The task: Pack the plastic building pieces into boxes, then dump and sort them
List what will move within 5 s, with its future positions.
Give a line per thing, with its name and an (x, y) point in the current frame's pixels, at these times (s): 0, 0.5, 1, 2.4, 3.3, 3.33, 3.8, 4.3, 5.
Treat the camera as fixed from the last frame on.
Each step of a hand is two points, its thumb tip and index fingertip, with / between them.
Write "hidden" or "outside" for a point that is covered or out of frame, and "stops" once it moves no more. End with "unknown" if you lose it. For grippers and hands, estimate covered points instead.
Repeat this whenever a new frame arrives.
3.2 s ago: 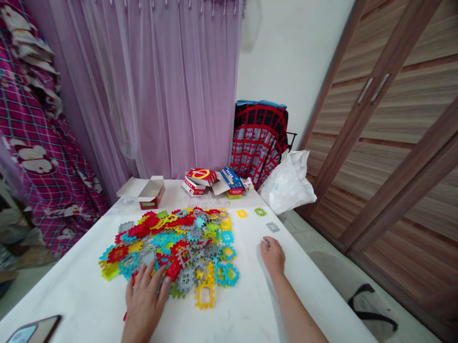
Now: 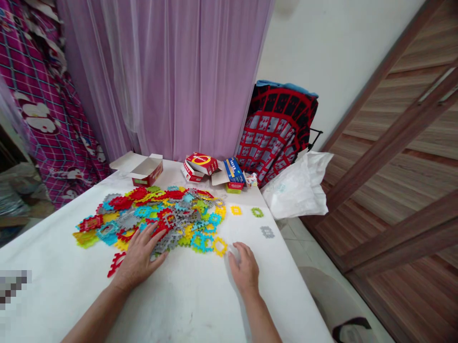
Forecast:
yellow arch-window building piece: (220, 247) (229, 244) (229, 241) (236, 209) stops
right hand: (232, 253)/(233, 245) (229, 249)/(234, 243) (232, 252)/(233, 240) (235, 213)/(242, 210) (238, 214)/(245, 211) (238, 214)/(245, 211) (237, 214)/(244, 211) (238, 212)/(242, 209) (221, 218)/(223, 208)

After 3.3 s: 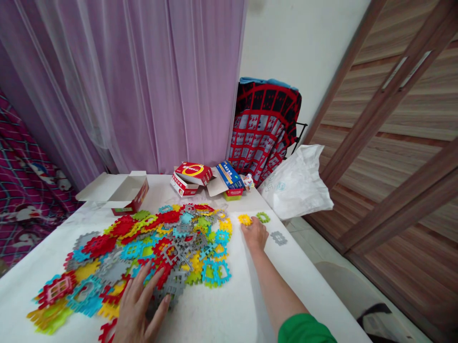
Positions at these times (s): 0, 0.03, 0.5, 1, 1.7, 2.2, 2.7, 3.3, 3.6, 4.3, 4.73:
yellow square building piece: (225, 227) (225, 227) (225, 227) (225, 227) (225, 227) (240, 249) (240, 252) (244, 251) (243, 252) (245, 249) (245, 242)
right hand: (245, 224)/(251, 219) (245, 224)/(251, 219) (244, 225)/(249, 219) (245, 223)/(248, 218) (228, 234)/(228, 221) (252, 256)/(245, 245) (245, 258)/(249, 248) (255, 262)/(247, 244) (240, 254)/(249, 246) (247, 257)/(252, 246) (248, 251)/(255, 239)

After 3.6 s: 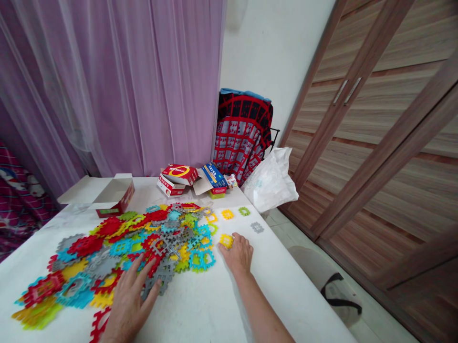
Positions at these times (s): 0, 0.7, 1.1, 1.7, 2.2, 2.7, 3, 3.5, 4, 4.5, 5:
yellow square building piece: (226, 241) (228, 239) (228, 233) (228, 212) stops
yellow open-frame building piece: (211, 217) (211, 217) (211, 217) (211, 217) (211, 217) (211, 217) (211, 217) (211, 217) (211, 217) (210, 218) (220, 238)
right hand: (223, 243)/(231, 236) (229, 246)/(234, 235) (230, 241)/(237, 230) (230, 217)/(238, 209) (230, 218)/(237, 209) (229, 218)/(236, 210) (229, 219)/(236, 210) (228, 219)/(236, 211) (228, 219)/(235, 211) (215, 223)/(212, 223) (226, 230)/(223, 234)

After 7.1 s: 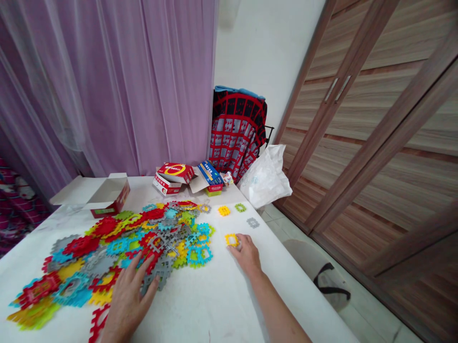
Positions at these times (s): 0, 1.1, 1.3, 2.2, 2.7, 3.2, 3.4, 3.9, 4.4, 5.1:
yellow open-frame building piece: (232, 240) (232, 238) (230, 231) (225, 210) stops
right hand: (233, 246)/(235, 237) (234, 246)/(241, 231) (233, 239)/(241, 224) (227, 215)/(236, 204) (227, 215)/(235, 204) (226, 215)/(234, 204) (226, 215)/(234, 205) (233, 216)/(235, 208) (235, 217)/(231, 212) (235, 217)/(231, 212)

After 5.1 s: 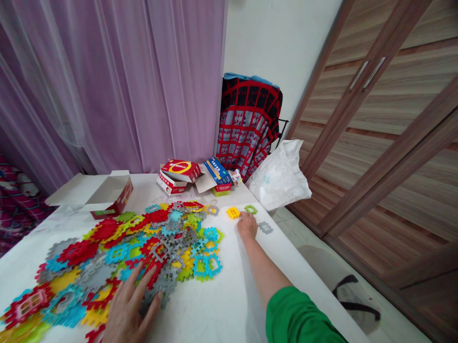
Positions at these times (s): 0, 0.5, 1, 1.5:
right hand: (245, 220)/(240, 214) (245, 220)/(240, 215) (238, 214)/(243, 208) (229, 215)/(240, 204)

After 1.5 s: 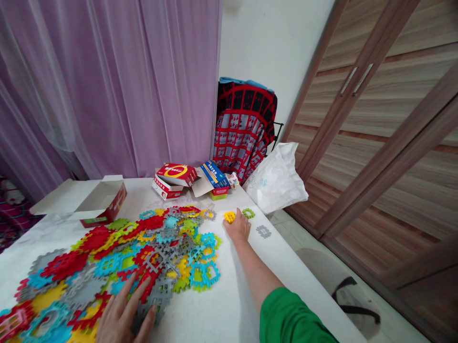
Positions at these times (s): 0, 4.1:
right hand: (227, 220)/(238, 208) (271, 220)/(269, 219)

